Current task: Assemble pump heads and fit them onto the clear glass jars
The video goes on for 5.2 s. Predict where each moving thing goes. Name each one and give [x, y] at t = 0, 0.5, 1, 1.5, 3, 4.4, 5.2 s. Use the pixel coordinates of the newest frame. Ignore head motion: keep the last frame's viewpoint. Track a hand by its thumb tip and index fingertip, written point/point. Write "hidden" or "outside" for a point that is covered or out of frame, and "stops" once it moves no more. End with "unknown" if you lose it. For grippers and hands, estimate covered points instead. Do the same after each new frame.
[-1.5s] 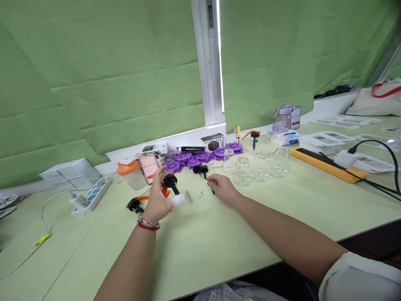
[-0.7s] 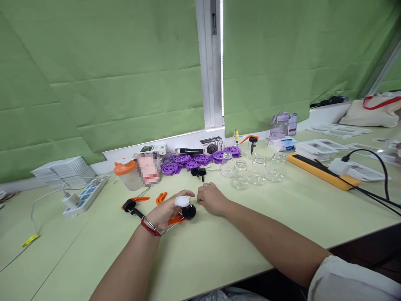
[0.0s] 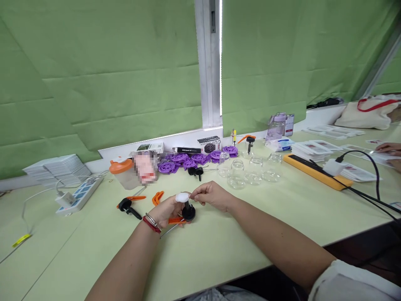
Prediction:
right hand: [194, 199]/[191, 197] [193, 203]/[191, 202] [191, 206]/[191, 206] stops

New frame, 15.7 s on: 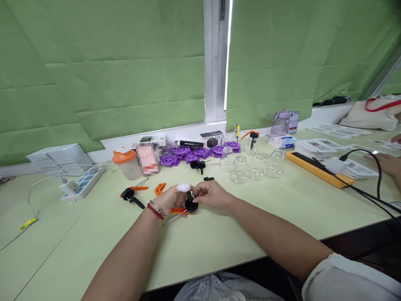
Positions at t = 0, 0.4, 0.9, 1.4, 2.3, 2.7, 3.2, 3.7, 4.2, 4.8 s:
black pump head with orange lever: [190, 204] [191, 204] [191, 205] [181, 183] [158, 175] [142, 195] [135, 205] [138, 206] stops
left hand: [191, 187]/[199, 193] [191, 189]/[199, 194] [191, 184]/[197, 196] [181, 177]/[189, 175] [153, 175]/[159, 169] [137, 192]/[141, 189] [137, 196]/[138, 196] [140, 193]/[139, 196] [143, 189]/[139, 190] [143, 189]/[140, 189]
right hand: [193, 202]/[194, 198] [193, 203]/[193, 199] [193, 202]/[193, 197] [196, 186]/[195, 197] [194, 197]/[192, 198] [198, 192]/[194, 187] [213, 175]/[211, 170] stops

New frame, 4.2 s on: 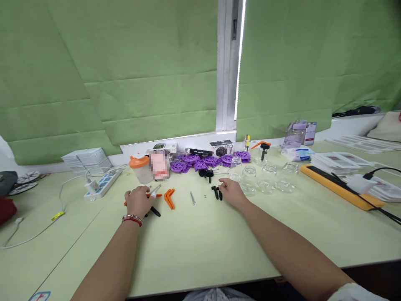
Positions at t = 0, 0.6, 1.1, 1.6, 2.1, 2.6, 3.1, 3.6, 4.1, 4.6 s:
black pump head with orange lever: [151, 207] [152, 208] [139, 205] [144, 201] stops
black pump body with metal tube: [209, 174] [209, 174] [209, 174] [209, 174] [209, 173] [185, 184] [163, 189] [182, 192] [197, 197] [190, 201]
orange lever: [170, 197] [170, 197] [170, 197] [170, 197] [170, 197] [170, 197] [179, 203] [214, 182] [210, 194] [201, 196]
left hand: [154, 193]/[150, 193] [154, 193]/[152, 193] [160, 193]/[163, 192] [174, 197]/[177, 199] [183, 199]/[185, 201] [181, 190]/[181, 184] [168, 186]/[166, 181] [183, 198]/[187, 186] [199, 200]/[202, 187] [192, 189]/[197, 189]
right hand: [220, 186]/[218, 181] [220, 186]/[217, 181] [220, 186]/[218, 181] [214, 179]/[216, 184] [209, 180]/[211, 179] [190, 194]/[192, 197] [186, 210]/[191, 212] [215, 186]/[216, 195] [214, 196]/[214, 204] [211, 196]/[212, 204]

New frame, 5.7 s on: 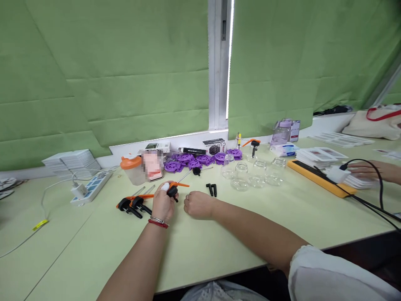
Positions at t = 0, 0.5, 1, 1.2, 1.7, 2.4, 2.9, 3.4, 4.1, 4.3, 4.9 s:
black pump body with metal tube: [172, 192] [173, 192] [173, 192] [173, 192] [192, 200] [190, 197] [196, 202] [188, 194] [184, 192] [186, 194] [183, 191]
orange lever: [178, 184] [179, 184] [178, 184] [178, 184] [200, 194] [196, 193] [192, 187] [187, 182] stops
thin metal pin: [187, 196] [186, 197] [183, 197] [182, 198] [192, 183] hidden hidden hidden hidden hidden hidden
black plastic nozzle: [214, 190] [214, 190] [214, 190] [214, 190] hidden hidden hidden [214, 189] [206, 192] [203, 195] [200, 195]
left hand: [170, 183]/[172, 183] [171, 184]/[173, 183] [171, 184]/[173, 183] [170, 184]/[173, 183] [190, 187]/[197, 191] [187, 185]/[194, 187] [198, 197]/[198, 190] [191, 188]/[189, 188] [185, 186]/[186, 186] [188, 187]/[189, 187] [193, 196]/[187, 186]
right hand: [190, 208]/[191, 210] [188, 208]/[189, 209] [185, 213]/[186, 213] [186, 200]/[184, 202] [193, 178]/[192, 177] [189, 205]/[185, 198] [194, 202]/[190, 205] [215, 186]/[219, 188] [209, 193]/[209, 193] [205, 196]/[205, 197] [204, 197]/[200, 199]

